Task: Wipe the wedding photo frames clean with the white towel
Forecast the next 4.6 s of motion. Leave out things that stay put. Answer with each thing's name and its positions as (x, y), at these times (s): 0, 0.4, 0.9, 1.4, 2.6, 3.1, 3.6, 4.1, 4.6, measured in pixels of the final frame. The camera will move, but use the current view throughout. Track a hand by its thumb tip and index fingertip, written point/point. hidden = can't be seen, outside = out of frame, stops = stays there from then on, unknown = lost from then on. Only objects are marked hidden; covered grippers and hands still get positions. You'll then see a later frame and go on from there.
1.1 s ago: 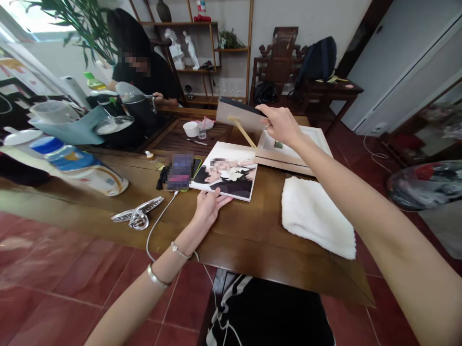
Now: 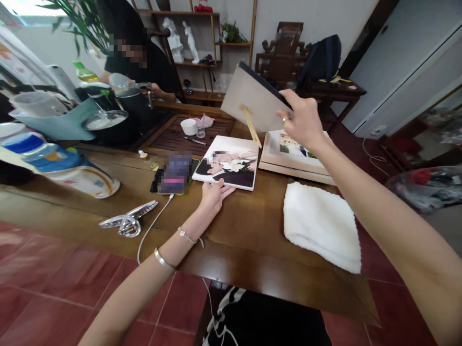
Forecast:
black wedding photo plaque: (256, 102) (315, 71) (329, 85) (316, 115) (225, 243) (241, 253) (253, 261) (270, 220) (268, 218)
white wedding photo plaque: (229, 161) (236, 148) stops
white towel: (320, 223) (320, 223) (320, 223) (320, 223) (320, 223) (330, 218) (323, 241) (334, 231) (332, 227)
left hand: (224, 179)/(218, 177) (232, 163)/(228, 159) (237, 162)/(230, 155) (233, 156)/(232, 156) (198, 274)/(201, 245) unknown
right hand: (280, 111)/(272, 96) (340, 109)/(348, 82) (361, 129)/(367, 105) (350, 145)/(348, 124) (312, 271)/(307, 264) (322, 241)/(298, 220) (341, 275)/(317, 270) (319, 252)/(311, 252) (319, 246)/(315, 250)

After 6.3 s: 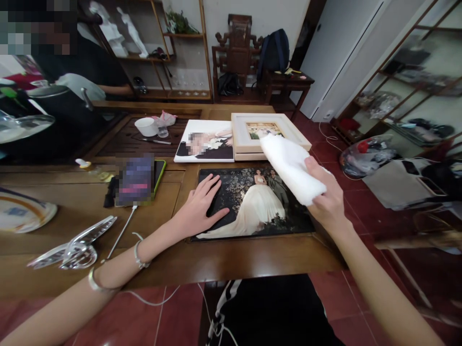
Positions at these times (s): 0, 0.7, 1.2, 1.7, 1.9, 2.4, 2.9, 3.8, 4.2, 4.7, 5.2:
white towel: (291, 166) (286, 181) (284, 178) (290, 210) (291, 225) (280, 174) (289, 210) (274, 182) (257, 202) (286, 177) (301, 232)
left hand: (228, 208)/(223, 181) (227, 206)/(224, 182) (225, 204)/(224, 182) (225, 202)/(224, 180) (221, 198)/(223, 180) stops
right hand: (302, 190)/(296, 183) (295, 202)/(279, 196) (283, 199)/(270, 194) (296, 239)/(284, 245) (304, 257)/(294, 268) (270, 189)/(266, 186) (286, 241)/(279, 246) (262, 202)/(252, 197) (257, 230)/(244, 232) (274, 191)/(271, 192) (314, 274)/(300, 281)

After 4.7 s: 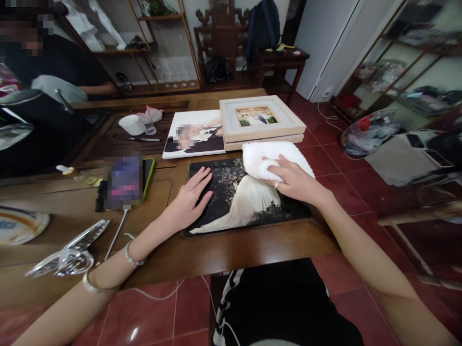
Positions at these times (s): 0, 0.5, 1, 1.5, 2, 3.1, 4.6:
white towel: (276, 162) (294, 219) (273, 163) (281, 192) (276, 178) (292, 214) (271, 174)
right hand: (267, 178)/(264, 180) (311, 259)/(296, 266) (264, 184)/(261, 182) (276, 222)/(271, 225) (274, 203)/(273, 206) (292, 247)/(294, 253) (263, 197)/(265, 199)

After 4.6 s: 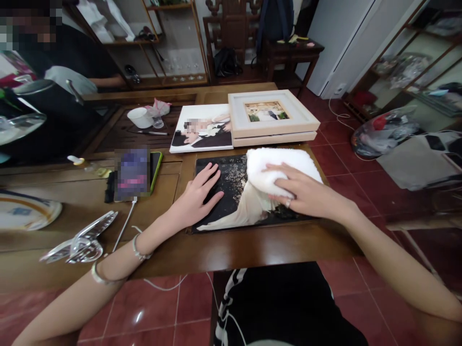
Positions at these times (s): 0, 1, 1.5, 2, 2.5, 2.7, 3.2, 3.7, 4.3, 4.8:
white towel: (282, 173) (268, 195) (258, 163) (263, 215) (256, 175) (249, 163) (259, 208) (261, 218) (250, 172) (243, 217)
left hand: (222, 193)/(224, 172) (219, 188)/(222, 167) (215, 186)/(223, 169) (215, 186)/(223, 170) (215, 187)/(222, 171) (216, 187)/(223, 172) (214, 187)/(222, 172) (216, 187)/(222, 171) (212, 182)/(216, 160) (204, 175)/(212, 160)
right hand: (272, 196)/(274, 198) (263, 226)/(251, 226) (240, 184)/(232, 179) (251, 257)/(239, 255) (241, 199)/(232, 197) (232, 184)/(225, 180) (255, 249)/(246, 249) (270, 260)/(261, 265) (234, 196)/(225, 195) (248, 259)/(236, 262)

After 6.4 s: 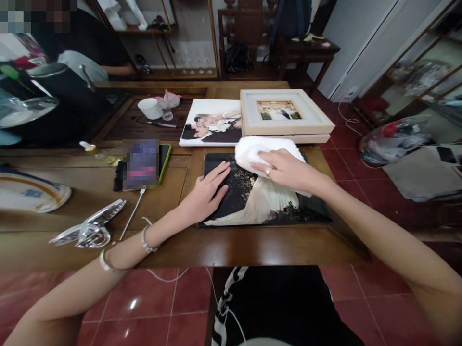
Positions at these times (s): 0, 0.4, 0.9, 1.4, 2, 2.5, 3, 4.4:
white towel: (269, 158) (308, 166) (315, 209) (303, 158) (319, 213) (303, 180) (298, 172) (286, 200)
left hand: (227, 185)/(233, 168) (227, 185)/(228, 167) (234, 196)/(230, 167) (230, 187)/(231, 165) (232, 191)/(233, 167) (233, 192)/(233, 169) (231, 189)/(233, 170) (230, 189)/(232, 167)
right hand: (254, 164)/(264, 172) (300, 184)/(307, 192) (314, 243)/(328, 255) (308, 177)/(291, 182) (327, 244)/(314, 258) (311, 207)/(290, 210) (301, 196)/(281, 197) (293, 232)/(271, 236)

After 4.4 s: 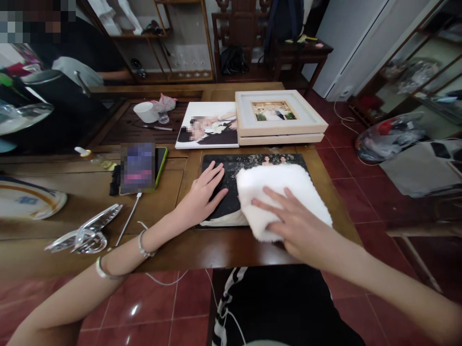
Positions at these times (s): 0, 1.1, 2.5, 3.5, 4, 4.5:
white towel: (282, 200) (287, 196) (279, 215) (272, 177) (277, 205) (259, 163)
right hand: (289, 231)/(268, 235) (294, 227)/(272, 229) (283, 249)/(263, 253) (273, 202)/(252, 200) (284, 236)/(259, 238) (259, 182)/(238, 178)

